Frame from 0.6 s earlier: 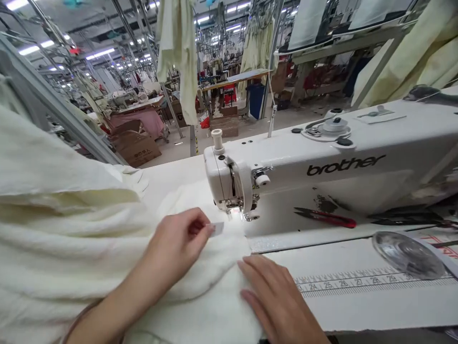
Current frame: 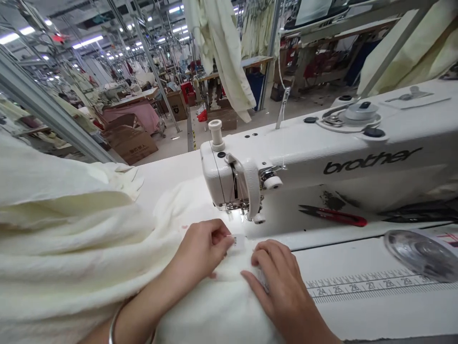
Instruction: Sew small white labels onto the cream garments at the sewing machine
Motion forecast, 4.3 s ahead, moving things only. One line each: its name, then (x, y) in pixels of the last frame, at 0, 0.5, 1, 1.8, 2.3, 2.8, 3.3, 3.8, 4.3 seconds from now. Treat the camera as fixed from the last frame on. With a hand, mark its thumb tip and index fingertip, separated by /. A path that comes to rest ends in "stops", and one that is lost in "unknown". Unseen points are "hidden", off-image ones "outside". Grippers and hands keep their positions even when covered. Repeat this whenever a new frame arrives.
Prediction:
small white label: (237, 243) (239, 240) (240, 239) (239, 238) (240, 240) (230, 221) (227, 220) (228, 219) (229, 216)
cream garment with pink prints: (129, 258) (146, 250) (146, 248) (139, 251) (142, 248) (139, 240) (139, 241) (138, 241) (136, 239)
left hand: (231, 235)/(230, 242) (232, 235)/(232, 239) (230, 235)/(231, 239) (220, 271)/(244, 245) (216, 276)/(243, 248) (210, 253)/(232, 231) (210, 249)/(230, 229) (211, 246)/(230, 226) (211, 235)/(227, 220)
right hand: (251, 265)/(252, 265) (254, 265)/(246, 243) (255, 266)/(247, 243) (254, 264)/(247, 243) (258, 258)/(249, 240) (257, 224)/(237, 216) (254, 241)/(233, 225) (260, 244)/(233, 225) (258, 240)/(236, 222)

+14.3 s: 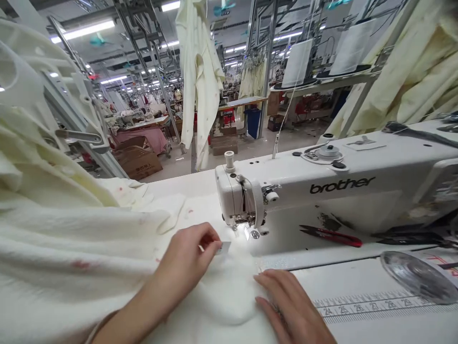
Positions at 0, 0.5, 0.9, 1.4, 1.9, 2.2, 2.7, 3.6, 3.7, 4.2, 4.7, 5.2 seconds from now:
cream garment with pink prints: (125, 268) (130, 270) (141, 263) (144, 263) (145, 264) (146, 263) (143, 263) (143, 263) (142, 263) (140, 266) (145, 257) (147, 254)
small white label: (223, 248) (224, 232) (242, 255) (242, 257) (243, 257) (242, 257) (240, 258) (243, 259) (243, 260) (242, 259) (237, 237) (235, 236)
left hand: (222, 246)/(221, 251) (221, 238)/(225, 239) (239, 250)/(236, 255) (236, 253)/(236, 257) (236, 254)/(235, 258) (236, 254)/(235, 258) (224, 258)/(231, 246) (234, 295)/(247, 265) (234, 296)/(246, 265) (233, 295)/(246, 267) (228, 268)/(238, 247) (227, 264)/(239, 243)
right hand: (262, 295)/(254, 278) (257, 288)/(255, 293) (258, 280)/(251, 260) (257, 281)/(249, 263) (258, 281)/(247, 263) (258, 281)/(248, 263) (259, 279)/(249, 263) (260, 278)/(249, 263) (260, 279)/(249, 263) (263, 262)/(252, 252) (262, 237)/(243, 233) (265, 256)/(240, 241)

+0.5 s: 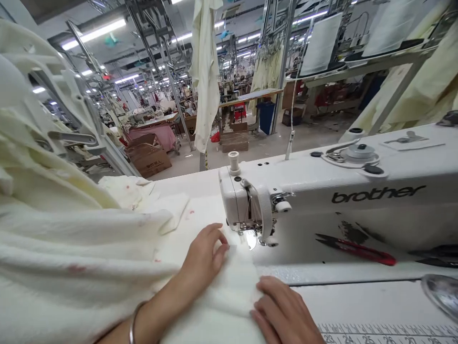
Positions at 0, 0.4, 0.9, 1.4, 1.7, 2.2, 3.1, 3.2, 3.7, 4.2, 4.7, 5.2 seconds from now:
cream garment with pink prints: (129, 272) (139, 265) (144, 264) (144, 266) (145, 265) (142, 266) (141, 265) (140, 266) (140, 267) (146, 258) (147, 255) (148, 254)
small white label: (227, 236) (246, 262) (246, 263) (247, 264) (246, 264) (244, 265) (247, 267) (246, 267) (246, 266) (241, 242) stops
left hand: (224, 243)/(228, 243) (243, 257)/(240, 261) (240, 259)/(240, 263) (240, 260)/(239, 264) (239, 260)/(239, 264) (226, 265)/(234, 252) (236, 305)/(251, 274) (236, 305)/(250, 274) (235, 304)/(250, 276) (230, 274)/(243, 252) (230, 270)/(243, 248) (230, 268)/(243, 247)
right hand: (262, 300)/(259, 306) (262, 292)/(256, 269) (262, 293)/(253, 272) (262, 292)/(251, 271) (263, 292)/(252, 272) (263, 291)/(253, 272) (265, 291)/(253, 272) (265, 291)/(253, 272) (269, 273)/(257, 260) (268, 244)/(248, 238) (272, 265)/(244, 246) (274, 265)/(244, 243)

